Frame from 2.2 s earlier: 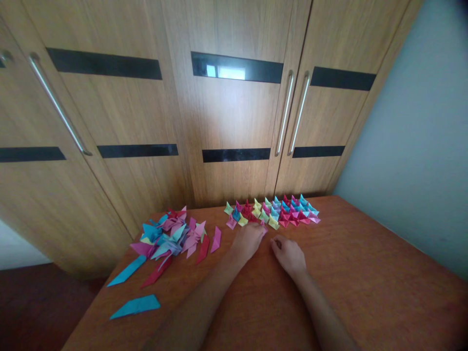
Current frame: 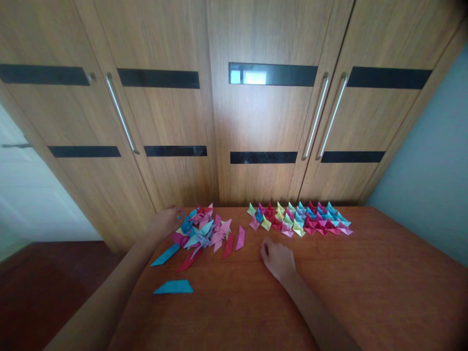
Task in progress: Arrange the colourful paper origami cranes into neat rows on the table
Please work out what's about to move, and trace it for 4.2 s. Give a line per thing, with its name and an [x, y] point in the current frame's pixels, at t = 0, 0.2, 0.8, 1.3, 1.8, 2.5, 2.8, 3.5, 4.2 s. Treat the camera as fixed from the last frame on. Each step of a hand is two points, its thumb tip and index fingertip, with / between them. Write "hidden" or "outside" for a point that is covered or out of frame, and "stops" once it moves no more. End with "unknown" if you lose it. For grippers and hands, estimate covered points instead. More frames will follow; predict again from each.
small pink origami piece: hidden hidden hidden [209, 204] [254, 257] [256, 253] [258, 254] [260, 252] [277, 229]
left hand: [183, 216]/[185, 213] [191, 215]/[195, 213] [201, 218]/[199, 220] [204, 207]/[205, 208] [248, 258]/[251, 262] [248, 256]/[250, 255] [252, 261]/[255, 258] [253, 257]/[259, 256] [278, 234]/[280, 236]
right hand: [265, 245]/[266, 248] [266, 246]/[266, 249] [266, 247]/[266, 251] [267, 248]/[265, 252] [266, 244]/[261, 249] [266, 243]/[263, 250] [267, 242]/[264, 250] [269, 243]/[267, 249] [285, 245]/[286, 252]

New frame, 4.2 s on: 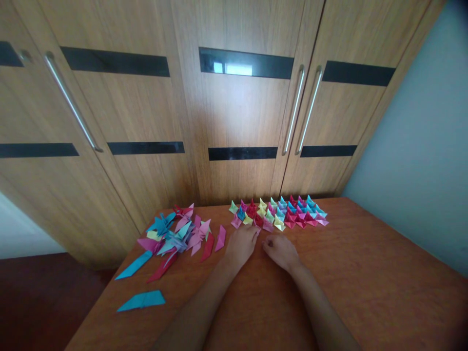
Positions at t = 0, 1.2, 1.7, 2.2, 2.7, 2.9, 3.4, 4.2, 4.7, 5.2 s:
large lavender paper crane: hidden hidden [178, 258] [178, 258] [191, 268] [185, 266] [181, 263] stops
large magenta paper crane: [150, 245] [150, 245] [155, 254] [130, 264] stops
large mint paper crane: [175, 239] [175, 239] [175, 239] [175, 239] [176, 235] [176, 233] [176, 243] [167, 254] stops
left hand: [258, 232]/[260, 234] [190, 241]/[197, 236] [167, 252]/[170, 245] [135, 246]/[139, 242] [201, 256]/[204, 243] [188, 257]/[194, 251] [183, 247]/[185, 245] [187, 229]/[189, 229] [189, 232]/[185, 228] [189, 227]/[187, 228]
right hand: [265, 242]/[267, 249] [258, 247]/[263, 254] [255, 249]/[260, 257] [254, 248]/[259, 257] [245, 252]/[249, 261] stops

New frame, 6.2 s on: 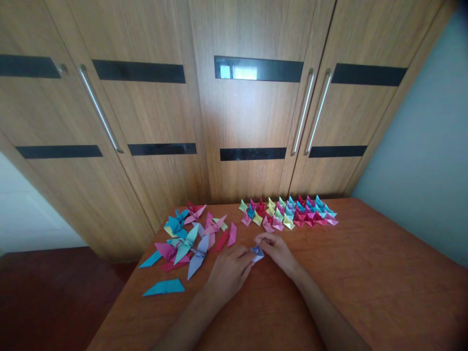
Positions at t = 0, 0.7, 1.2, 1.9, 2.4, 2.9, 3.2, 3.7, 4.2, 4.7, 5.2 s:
small lavender origami piece: [257, 253] [254, 240] [255, 228] stops
large lavender paper crane: [199, 255] [199, 255] [199, 255] [199, 255] [199, 255] [199, 255] [199, 255] [199, 255] [199, 255] [203, 254] [246, 245]
left hand: [251, 263]/[257, 261] [251, 248]/[255, 249] [254, 231]/[256, 232] [243, 271]/[250, 271] [239, 284]/[248, 289] [239, 284]/[247, 290] [238, 281]/[248, 286] [206, 251]/[212, 245] [202, 263]/[200, 245] [202, 262]/[206, 259] [241, 258]/[250, 256]
right hand: [258, 239]/[256, 244] [267, 234]/[263, 238] [274, 232]/[277, 230] [271, 231]/[276, 231] [270, 230]/[274, 230] [267, 230]/[271, 232] [267, 230]/[272, 232] [255, 245]/[259, 252] [251, 254]/[254, 261] [250, 254]/[254, 262] [254, 244]/[251, 248]

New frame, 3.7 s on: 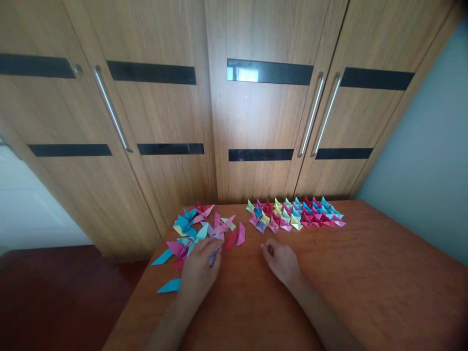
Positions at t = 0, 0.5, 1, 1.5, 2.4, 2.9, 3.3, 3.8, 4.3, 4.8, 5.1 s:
large lavender paper crane: [213, 256] [213, 256] [215, 252] [259, 245] [256, 258] [259, 256] [256, 247] [254, 249] [266, 239] [268, 235] [268, 234]
left hand: [219, 249]/[224, 244] [214, 262]/[211, 243] [214, 261]/[218, 258] [254, 256]/[262, 255] [252, 260]/[255, 264] [252, 255]/[253, 263] [244, 247]/[244, 252] [248, 249]/[247, 259] stops
right hand: [264, 245]/[268, 252] [261, 254]/[263, 260] [260, 254]/[264, 262] [266, 244]/[262, 248] [260, 255]/[258, 257] [271, 247]/[270, 255] [275, 238]/[277, 250] [261, 253]/[262, 256] [272, 242]/[274, 248] [275, 239]/[277, 242] [273, 239]/[276, 242]

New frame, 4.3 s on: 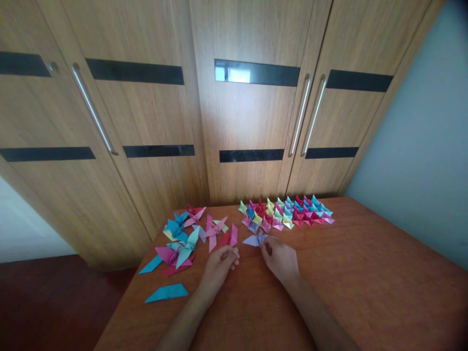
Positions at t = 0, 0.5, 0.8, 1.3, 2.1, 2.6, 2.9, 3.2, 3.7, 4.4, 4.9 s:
large magenta paper crane: [169, 256] [169, 256] [169, 256] [169, 256] [169, 256] [169, 256] [169, 256] [169, 256] [201, 253] [247, 248] [247, 262]
left hand: [239, 249]/[239, 259] [240, 251]/[240, 259] [241, 253]/[240, 260] [241, 253]/[241, 260] [241, 253]/[241, 260] [240, 252]/[241, 260] [210, 242]/[212, 238] [162, 247]/[160, 241] unknown
right hand: [264, 243]/[266, 249] [267, 240]/[269, 242] [266, 240]/[269, 243] [265, 239]/[268, 242] [265, 240]/[268, 243] [261, 245]/[265, 252] [254, 255]/[258, 263] [254, 256]/[258, 265] [254, 256]/[258, 264] [256, 247]/[251, 254] [249, 259]/[249, 264]

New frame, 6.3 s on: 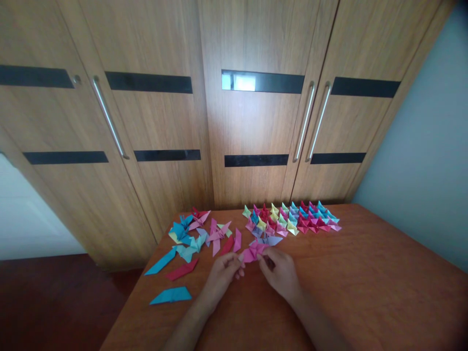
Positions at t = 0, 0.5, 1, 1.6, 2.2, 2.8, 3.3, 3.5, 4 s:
large magenta paper crane: [254, 253] [290, 235] [287, 238] stops
left hand: [244, 256]/[244, 268] [242, 253]/[249, 270] [245, 257]/[250, 272] [246, 258]/[250, 272] [247, 258]/[250, 273] [234, 251]/[236, 254] [180, 242]/[179, 240] [184, 247]/[182, 251] [195, 246]/[193, 253]
right hand: [263, 255]/[263, 262] [297, 241]/[297, 243] [292, 243]/[294, 248] [291, 244]/[292, 248] [290, 244]/[293, 248] [261, 260]/[265, 270] stops

